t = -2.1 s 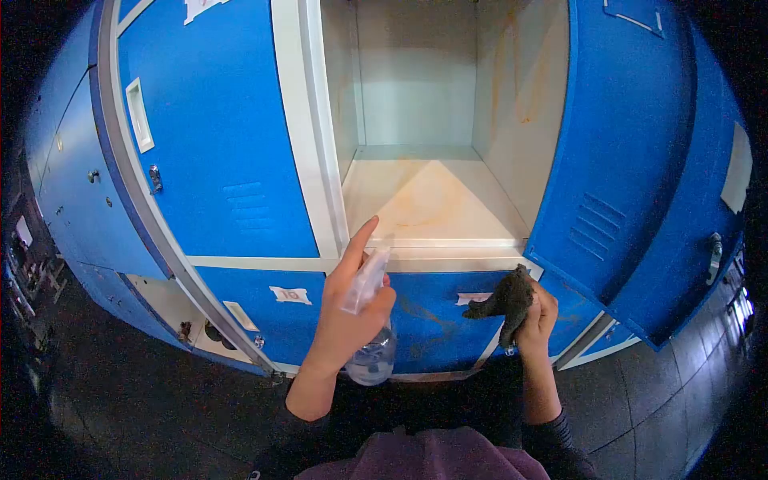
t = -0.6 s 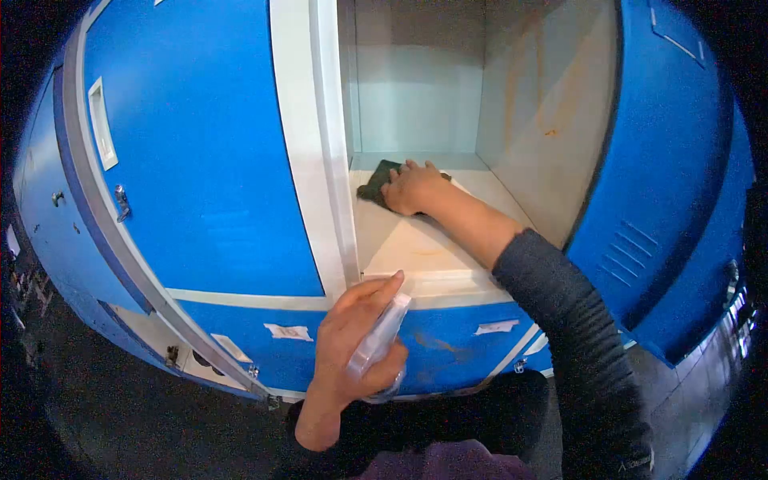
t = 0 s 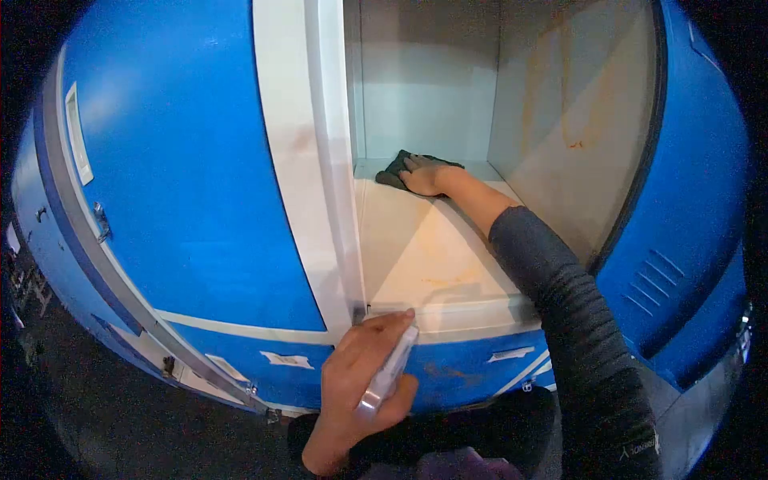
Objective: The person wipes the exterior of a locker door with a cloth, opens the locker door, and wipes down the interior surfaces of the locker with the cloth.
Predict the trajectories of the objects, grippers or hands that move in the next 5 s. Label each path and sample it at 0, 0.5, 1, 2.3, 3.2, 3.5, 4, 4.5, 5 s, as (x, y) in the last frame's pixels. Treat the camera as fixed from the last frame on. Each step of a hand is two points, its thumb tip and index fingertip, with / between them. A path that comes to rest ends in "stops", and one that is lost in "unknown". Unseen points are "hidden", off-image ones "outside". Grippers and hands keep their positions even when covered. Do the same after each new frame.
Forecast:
clear spray bottle with white trigger: (384, 390) (390, 418) (386, 423) (389, 413) (394, 422) (388, 406) (393, 394) (395, 410) (385, 424)
dark green cloth: (408, 173) (426, 225) (445, 269) (424, 190) (428, 230) (407, 186) (425, 167) (460, 201) (485, 268)
left hand: (398, 371)/(408, 314) (405, 380)/(411, 325) (404, 383)/(413, 329) (406, 388)/(419, 333) (411, 393)/(429, 340) (409, 390)/(425, 341) (415, 382)/(424, 324) (414, 387)/(428, 331) (409, 394)/(425, 340)
right hand: (398, 174)/(405, 162) (417, 231)/(419, 207) (425, 274)/(426, 238) (401, 191)/(405, 179) (399, 239)/(402, 213) (379, 190)/(383, 175) (405, 171)/(407, 166) (443, 203)/(440, 194) (510, 294)/(476, 270)

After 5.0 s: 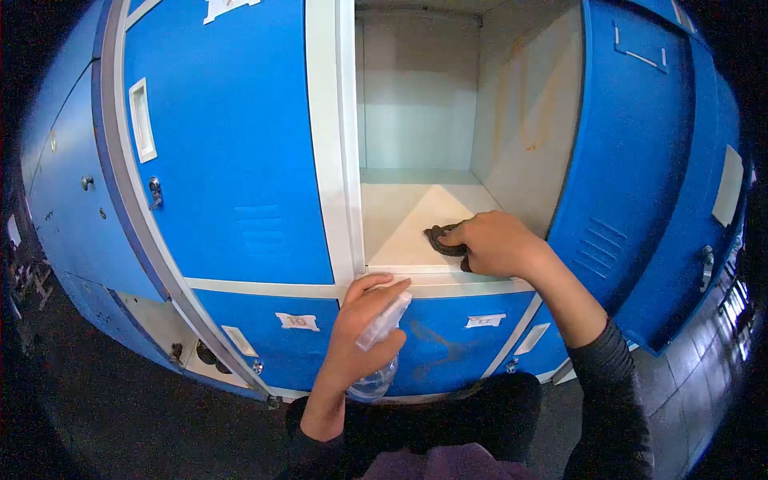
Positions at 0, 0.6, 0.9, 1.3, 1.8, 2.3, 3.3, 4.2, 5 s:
clear spray bottle with white trigger: (376, 356) (381, 335) (381, 329) (383, 335) (378, 359) (384, 350) stops
dark green cloth: (455, 241) (421, 184) (422, 173) (432, 188) (462, 248) (445, 202) (456, 187) (390, 231) (447, 238)
right hand: (475, 260)/(449, 244) (419, 184)/(419, 184) (424, 175)/(423, 174) (432, 188)/(431, 187) (485, 263)/(456, 247) (443, 203)/(441, 201) (453, 191)/(439, 185) (407, 249)/(376, 252) (457, 257)/(436, 246)

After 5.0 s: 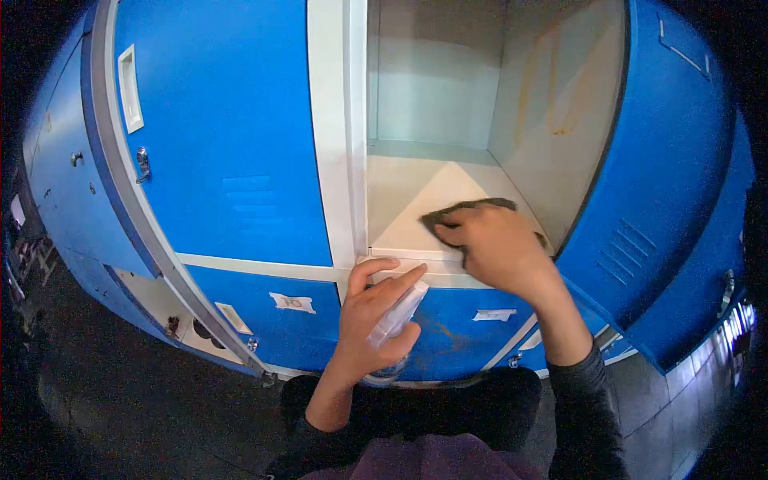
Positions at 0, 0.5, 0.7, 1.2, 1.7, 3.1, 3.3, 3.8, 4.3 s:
clear spray bottle with white trigger: (389, 344) (378, 348) (380, 348) (375, 347) (383, 346) (389, 327) (388, 328) (385, 354) (383, 349)
dark green cloth: (462, 222) (456, 232) (486, 225) (453, 230) (421, 184) (406, 149) (409, 153) (426, 204) (431, 180)
right hand: (471, 244)/(448, 231) (478, 248)/(446, 237) (509, 238)/(490, 225) (479, 254)/(439, 241) (406, 197)/(393, 179) (374, 151)/(386, 148) (373, 152)/(384, 148) (391, 221)/(387, 201) (400, 189)/(399, 177)

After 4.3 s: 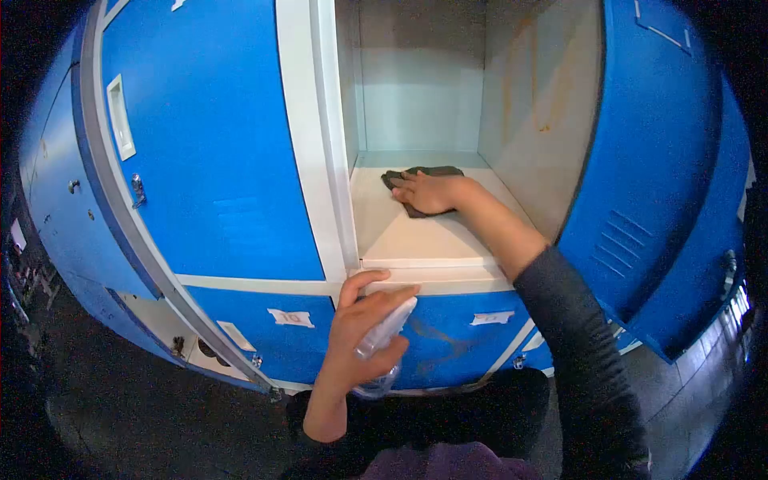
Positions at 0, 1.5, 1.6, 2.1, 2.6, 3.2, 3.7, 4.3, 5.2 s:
clear spray bottle with white trigger: (378, 359) (371, 365) (371, 365) (379, 341) (381, 339) (372, 370) (374, 363) (377, 341) (376, 366)
dark green cloth: (420, 188) (491, 240) (489, 225) (460, 166) (461, 157) (502, 212) (440, 195) (425, 160) (423, 220)
right hand: (390, 199)/(389, 187) (453, 241)/(468, 218) (438, 224)/(459, 211) (434, 161)/(451, 162) (432, 157)/(442, 152) (448, 222)/(455, 206) (411, 195)/(419, 188) (408, 163)/(426, 162) (398, 233)/(399, 221)

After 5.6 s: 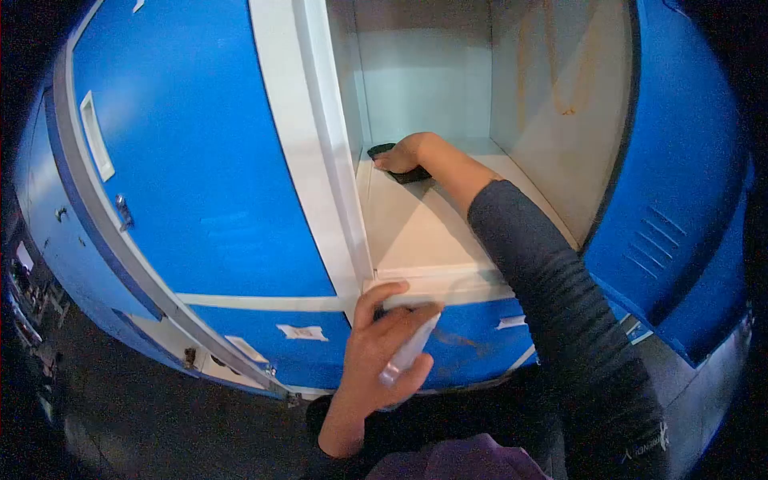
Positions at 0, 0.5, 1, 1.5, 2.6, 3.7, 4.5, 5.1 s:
clear spray bottle with white trigger: (402, 364) (405, 363) (402, 389) (400, 383) (402, 378) (409, 415) (484, 395) (499, 378)
dark green cloth: (400, 163) (411, 145) (428, 200) (400, 183) (465, 162) (536, 389) (496, 397) (514, 358)
left hand: (419, 351)/(439, 303) (423, 349)/(439, 301) (424, 356)/(444, 312) (421, 356)/(442, 309) (422, 355)/(443, 310) (426, 388)/(416, 317) (517, 373)/(511, 338) (463, 326)/(488, 270)
right hand: (372, 167)/(385, 163) (367, 159)/(384, 150) (388, 240)/(378, 214) (376, 199)/(365, 183) (431, 173)/(432, 159) (566, 356)/(536, 345) (504, 379)/(478, 371) (522, 371)/(495, 358)

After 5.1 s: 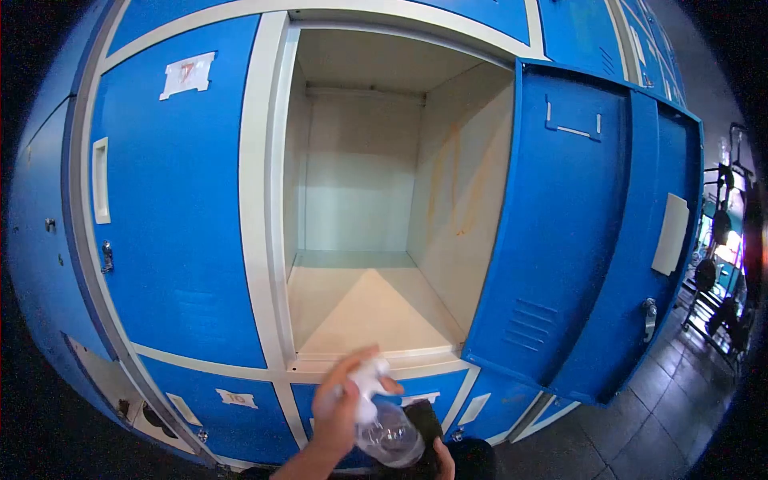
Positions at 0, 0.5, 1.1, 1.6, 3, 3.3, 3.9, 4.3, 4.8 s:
clear spray bottle with white trigger: (384, 422) (352, 345) (359, 364) (343, 432) (351, 478) outside (351, 479) outside (349, 474)
dark green cloth: (424, 431) (390, 448) (394, 459) (465, 436) (467, 176) (459, 234) (461, 132) (437, 199) (445, 145)
left hand: (351, 382)/(375, 352) (341, 249)/(348, 229) (376, 274)/(374, 245) (370, 419)/(375, 375) (364, 473)/(369, 461) (368, 474)/(372, 465) (368, 472)/(370, 463) (369, 473)/(371, 467) (365, 470)/(367, 461)
right hand: (431, 440)/(407, 433) (418, 442)/(391, 437) (433, 441)/(408, 433) (511, 422)/(486, 414) (467, 212)/(457, 193) (454, 261)/(451, 240) (447, 163)/(443, 137) (444, 192)/(439, 183) (435, 163)/(435, 147)

